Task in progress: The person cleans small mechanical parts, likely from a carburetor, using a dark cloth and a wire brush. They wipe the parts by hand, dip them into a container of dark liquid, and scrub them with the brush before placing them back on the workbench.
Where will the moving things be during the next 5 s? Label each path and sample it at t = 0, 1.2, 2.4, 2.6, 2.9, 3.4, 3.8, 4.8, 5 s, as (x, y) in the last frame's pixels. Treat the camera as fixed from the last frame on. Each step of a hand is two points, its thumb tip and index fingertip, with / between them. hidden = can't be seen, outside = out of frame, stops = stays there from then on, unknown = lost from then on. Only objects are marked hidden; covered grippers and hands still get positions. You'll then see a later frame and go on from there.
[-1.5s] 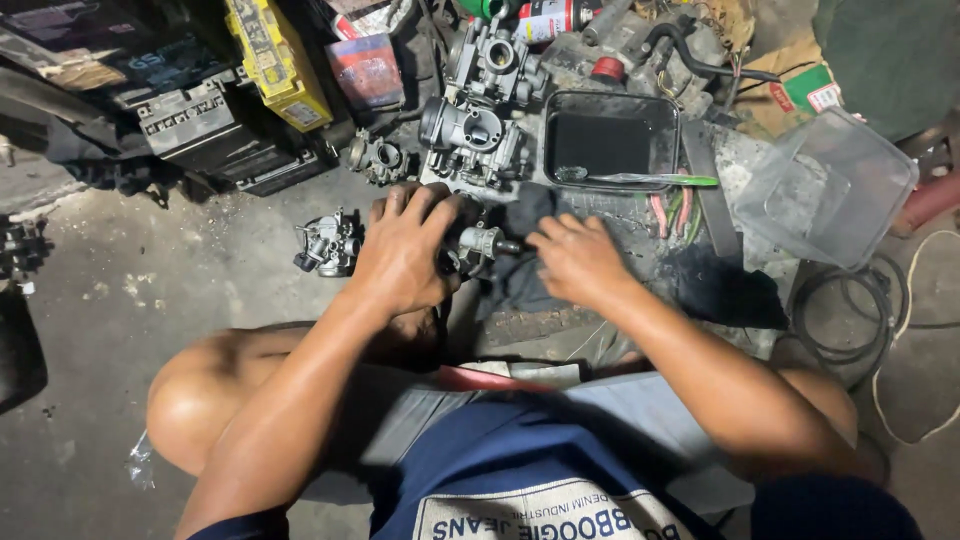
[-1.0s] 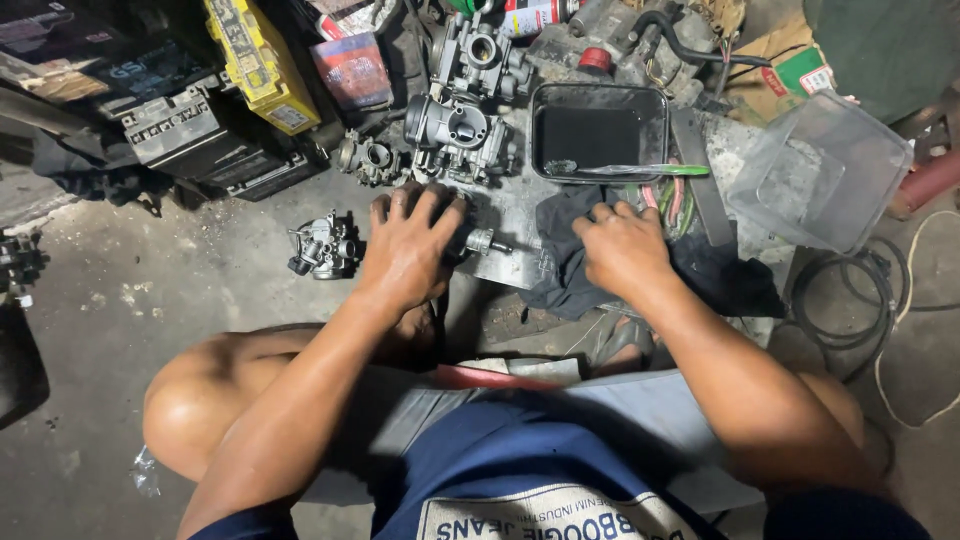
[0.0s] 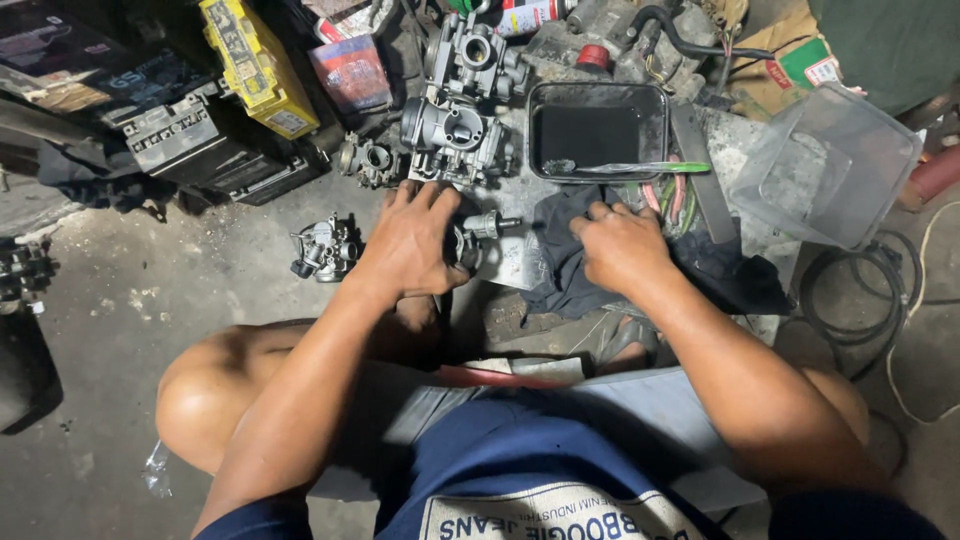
silver carburetor with black hose: (471, 235) (479, 257) (454, 225) (457, 224) (462, 236) (465, 242) (463, 247) (454, 224) (453, 224)
left hand: (457, 281)/(450, 212) (429, 201)/(420, 181) (429, 247)/(414, 205) (425, 251)/(412, 209) (428, 268)/(421, 221) (434, 219)/(427, 197) (439, 217)/(429, 191) (417, 175)/(408, 170) (419, 174)/(405, 165)
right hand: (592, 256)/(576, 232) (522, 245)/(516, 235) (495, 240)/(490, 202) (497, 252)/(495, 199) (498, 255)/(493, 206) (507, 249)/(489, 214) (513, 240)/(492, 216) (486, 235)/(475, 198) (481, 236)/(475, 198)

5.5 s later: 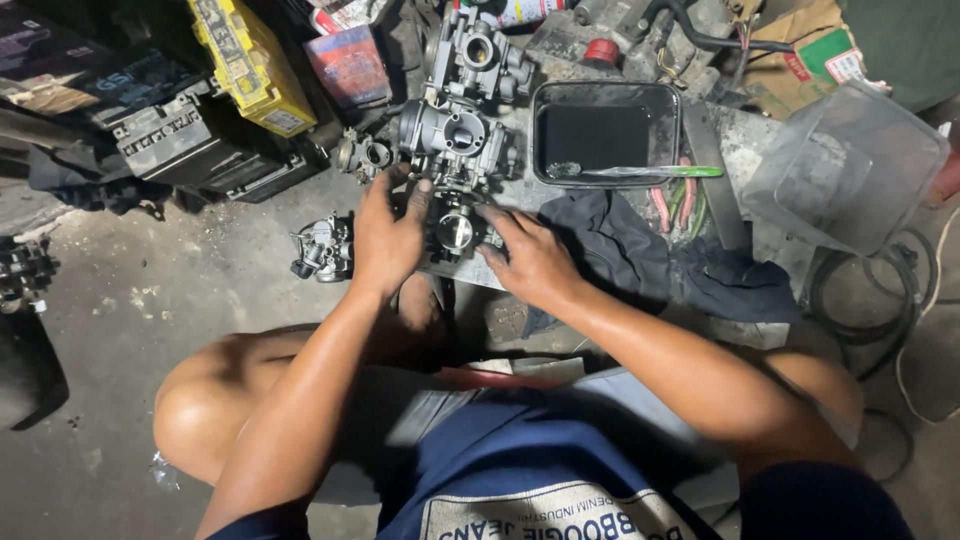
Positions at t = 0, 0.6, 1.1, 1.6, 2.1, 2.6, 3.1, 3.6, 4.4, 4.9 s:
dark grey cloth: (607, 247) (607, 247) (572, 254) (551, 240) stops
round metal pulley: hidden hidden hidden (799, 296) (799, 296) (799, 296) (799, 296) (820, 292) (803, 298) (802, 298)
left hand: (427, 183)/(407, 169) (421, 160)/(405, 144) (520, 199)/(513, 171) (685, 315)/(701, 295) (779, 369)/(800, 350) (774, 380)/(766, 359) (860, 331)/(829, 306) (780, 264)/(774, 271) (779, 277)/(761, 281) (766, 275)/(759, 262)
right hand: (483, 248)/(475, 210) (517, 251)/(519, 213) (587, 282)/(592, 254) (639, 316)/(647, 299) (956, 397)/(956, 365) (819, 403)/(816, 389) (838, 337)/(832, 337) (869, 312)/(855, 316) (880, 312)/(853, 308) (864, 306)/(855, 310)

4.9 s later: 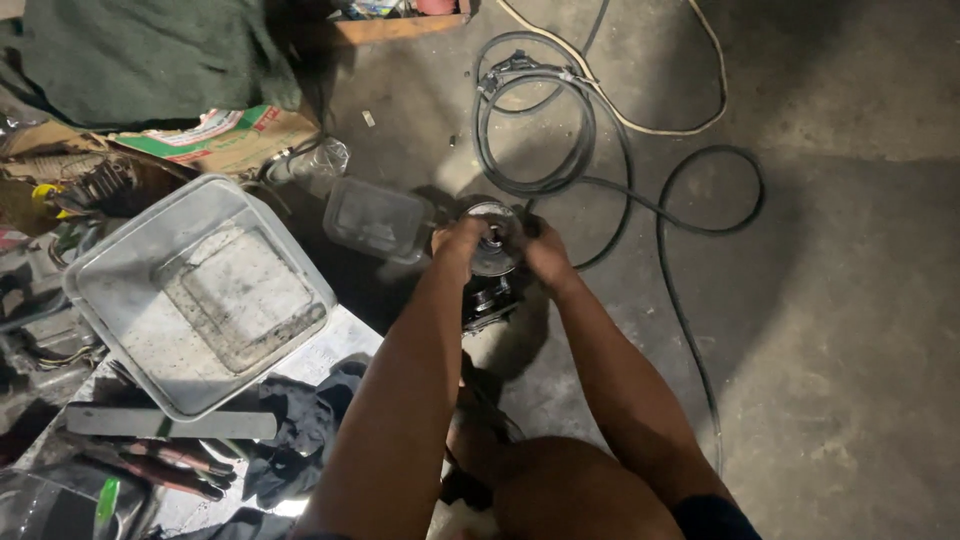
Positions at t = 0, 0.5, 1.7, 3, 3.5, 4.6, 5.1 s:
round metal pulley: (492, 237) (494, 230) (341, 479) outside outside outside outside
left hand: (463, 242)/(447, 240) (447, 218)/(434, 214) outside/(243, 460) outside outside outside outside
right hand: (498, 228)/(514, 216) (509, 218)/(526, 209) (334, 511)/(405, 376) outside outside outside outside

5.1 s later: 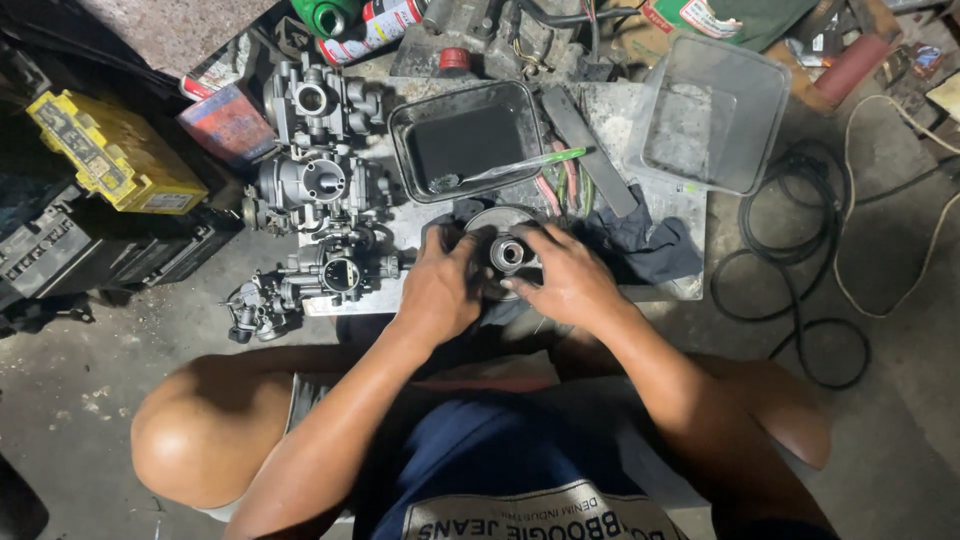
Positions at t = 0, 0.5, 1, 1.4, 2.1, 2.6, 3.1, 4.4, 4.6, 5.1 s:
left hand: (486, 285)/(475, 242) (475, 302)/(484, 247) (495, 307)/(483, 221) (497, 308)/(481, 210) (494, 296)/(485, 212) (497, 291)/(487, 218) (486, 292)/(487, 215) (493, 292)/(498, 241) (489, 294)/(500, 239) (499, 297)/(500, 239)
right hand: (514, 285)/(514, 232) (515, 281)/(518, 238) (506, 283)/(514, 238) (497, 282)/(509, 239) (502, 280)/(513, 249) (503, 280)/(510, 249) (512, 286)/(519, 247) (579, 226)/(591, 209) (575, 226)/(590, 210) (567, 224)/(584, 210)

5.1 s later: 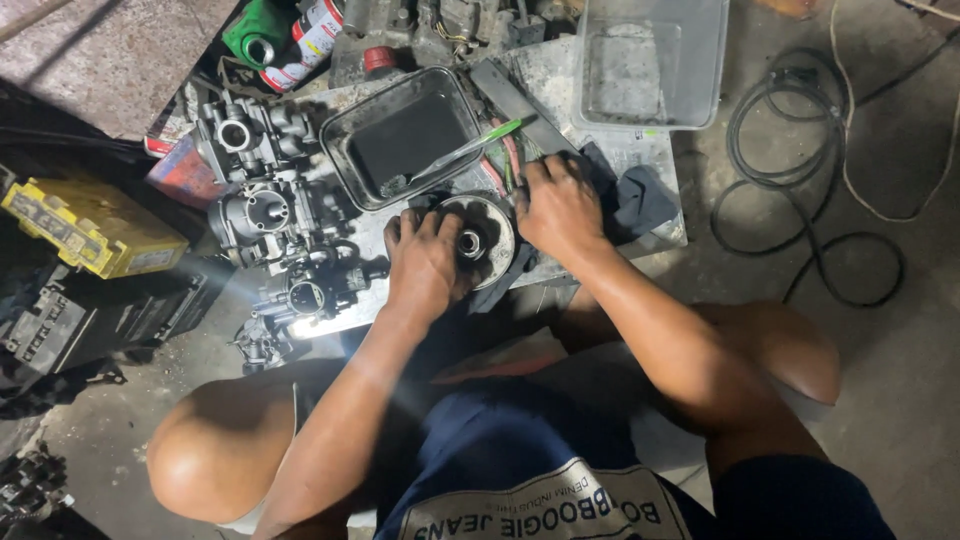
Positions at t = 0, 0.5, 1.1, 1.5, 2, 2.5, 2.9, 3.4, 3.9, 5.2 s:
wire brush: (522, 114) (524, 115) (536, 122) (539, 131) (532, 135) (526, 132) (535, 139) (537, 160) (554, 180) (554, 180)
green-handled pliers: (510, 154) (510, 154) (510, 154) (510, 154) (510, 154) (510, 154) (510, 154) (510, 154) (522, 146) (572, 129)
dark blue rag: (633, 201) (633, 201) (629, 198) (621, 204) (618, 211) (534, 271) stops
right hand: (518, 199)/(532, 181) (540, 198)/(553, 170) (534, 182)/(548, 169) (545, 175)/(554, 180) (541, 196)/(564, 192) (573, 186)/(595, 143) (580, 194)/(599, 173) (589, 204)/(609, 169) (542, 199)/(555, 170) (574, 161)/(579, 157)

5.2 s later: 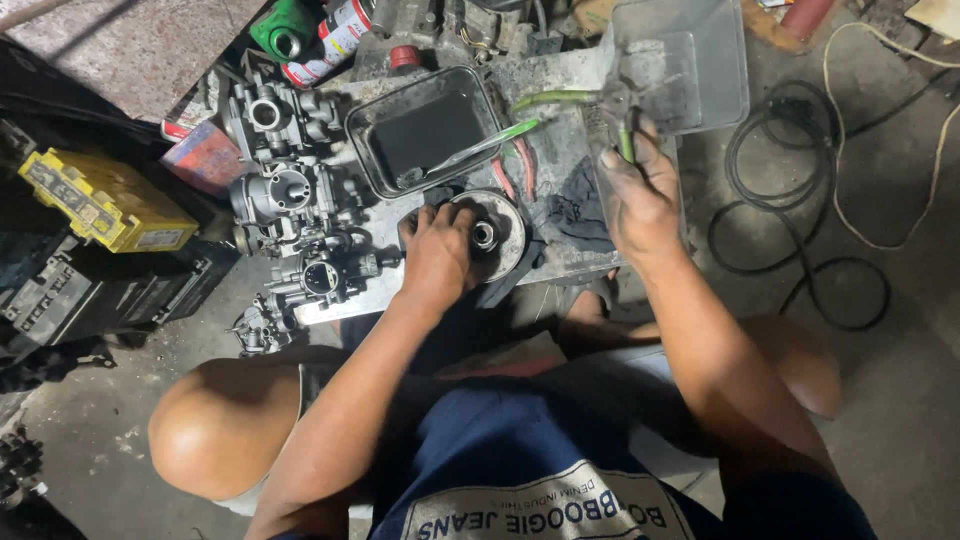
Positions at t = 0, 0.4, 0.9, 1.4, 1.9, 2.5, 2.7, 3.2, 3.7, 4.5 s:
green-handled pliers: (609, 108) (621, 145) (573, 218) (547, 238) (546, 243) (544, 243) (544, 244) (542, 240) stops
left hand: (482, 277)/(466, 227) (464, 281)/(465, 221) (459, 277)/(466, 224) (474, 272)/(469, 223) (472, 276)/(468, 224) (494, 275)/(473, 221) (498, 272)/(473, 219) (487, 273)/(474, 221) stops
right hand: (598, 151)/(604, 147) (600, 218)/(604, 189) (610, 275)/(580, 227) (579, 290)/(557, 250) (566, 278)/(552, 259) (563, 289)/(553, 261) (561, 291)/(552, 261) (566, 281)/(549, 257) (558, 280)/(549, 256) (556, 277)/(547, 251)

